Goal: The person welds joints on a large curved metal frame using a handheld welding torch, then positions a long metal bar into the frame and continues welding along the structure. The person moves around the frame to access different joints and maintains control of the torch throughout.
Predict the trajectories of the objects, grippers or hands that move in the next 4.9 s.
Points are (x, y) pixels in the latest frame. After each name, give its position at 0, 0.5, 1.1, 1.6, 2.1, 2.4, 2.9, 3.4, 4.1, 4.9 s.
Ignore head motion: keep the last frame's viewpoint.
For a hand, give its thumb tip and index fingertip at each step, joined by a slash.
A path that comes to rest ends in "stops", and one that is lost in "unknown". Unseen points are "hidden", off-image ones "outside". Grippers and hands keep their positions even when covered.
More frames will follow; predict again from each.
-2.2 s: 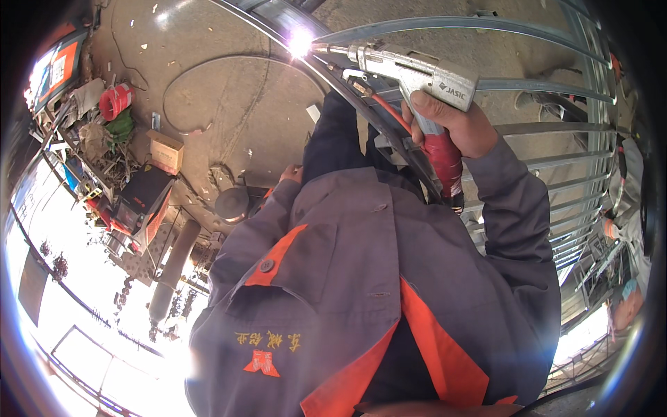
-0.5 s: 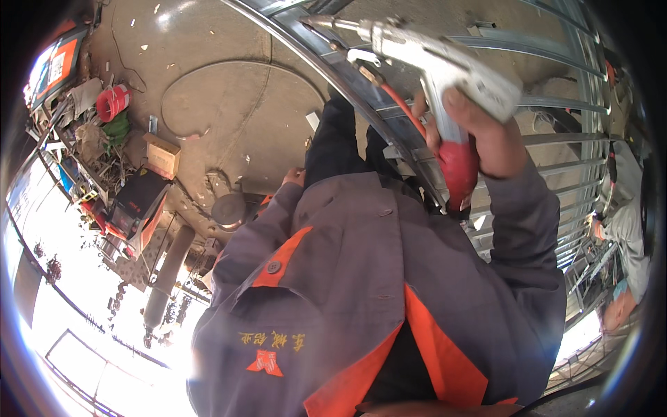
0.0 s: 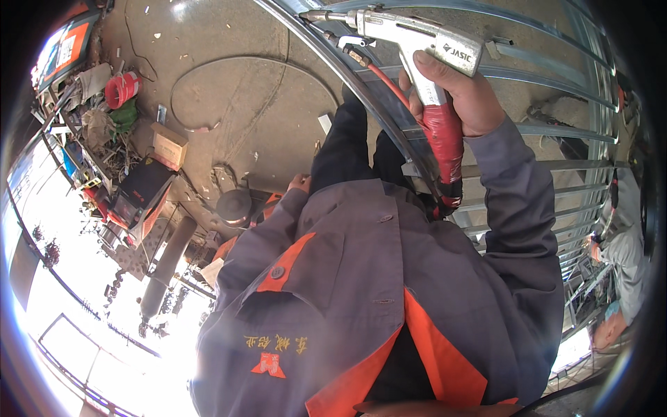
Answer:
silver handheld welding torch with red-taped grip: (419, 44) (418, 44) (422, 51) (424, 58) (469, 112) (474, 175) (375, 151) (299, 22) outside outside
left hand: (311, 176)/(306, 175) (311, 174)/(306, 174) (311, 172)/(309, 171) (310, 170)/(308, 170) (310, 166)/(307, 165) (298, 182)/(295, 177) (259, 157)/(258, 151) (241, 132)/(241, 130) (238, 119)/(238, 120) (240, 118)/(239, 121)
right hand: (419, 55)/(404, 66) (411, 59)/(399, 69) (414, 66)/(405, 80) (418, 75)/(408, 87) (471, 136)/(448, 122) (473, 208)/(450, 169) (358, 195)/(363, 159) (267, 68)/(295, 59) outside outside

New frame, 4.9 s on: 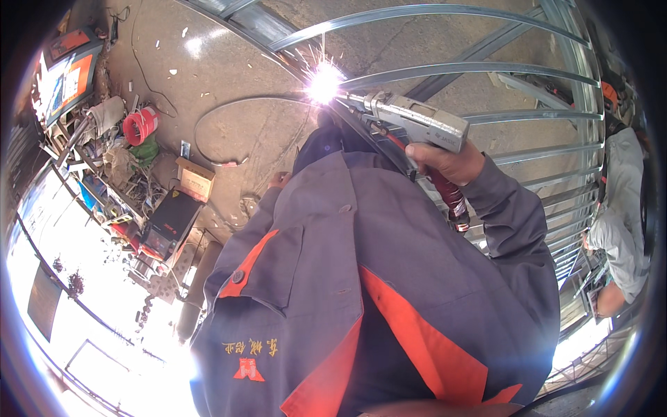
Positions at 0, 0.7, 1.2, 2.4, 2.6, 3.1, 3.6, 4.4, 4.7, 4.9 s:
silver handheld welding torch with red-taped grip: (419, 123) (421, 127) (422, 137) (419, 145) (419, 144) (419, 147) (434, 169) (366, 63) stops
left hand: (290, 173)/(286, 173) (290, 173)/(287, 173) (278, 166)/(275, 164) (278, 148)/(275, 147) (279, 148)/(276, 146) (281, 151)/(278, 149) (279, 149)/(276, 148) (278, 158)/(276, 156) stops
right hand: (411, 151)/(402, 137) (415, 155)/(405, 136) (415, 166)/(413, 156) (407, 178)/(403, 142) (408, 176)/(404, 138) (408, 180)/(404, 143) (415, 207)/(415, 190) (356, 93)/(357, 93) (353, 95)/(349, 90) (351, 95)/(348, 89)

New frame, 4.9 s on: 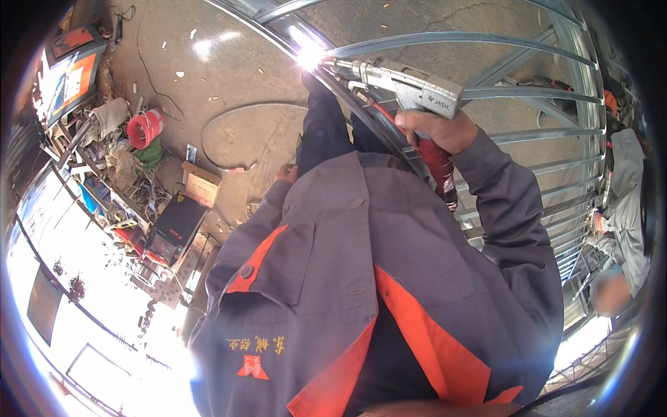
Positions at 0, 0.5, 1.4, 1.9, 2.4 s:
silver handheld welding torch with red-taped grip: (411, 89) (413, 92) (420, 104) (409, 111) (442, 134)
left hand: (295, 166)/(292, 165) (296, 165)/(294, 165) (291, 157)/(288, 155) (258, 130)/(257, 130) (265, 135)/(263, 135)
right hand: (401, 121)/(394, 112) (402, 124)/(398, 118) (411, 136)/(407, 124) (398, 145)/(399, 102) (422, 177)/(424, 107)

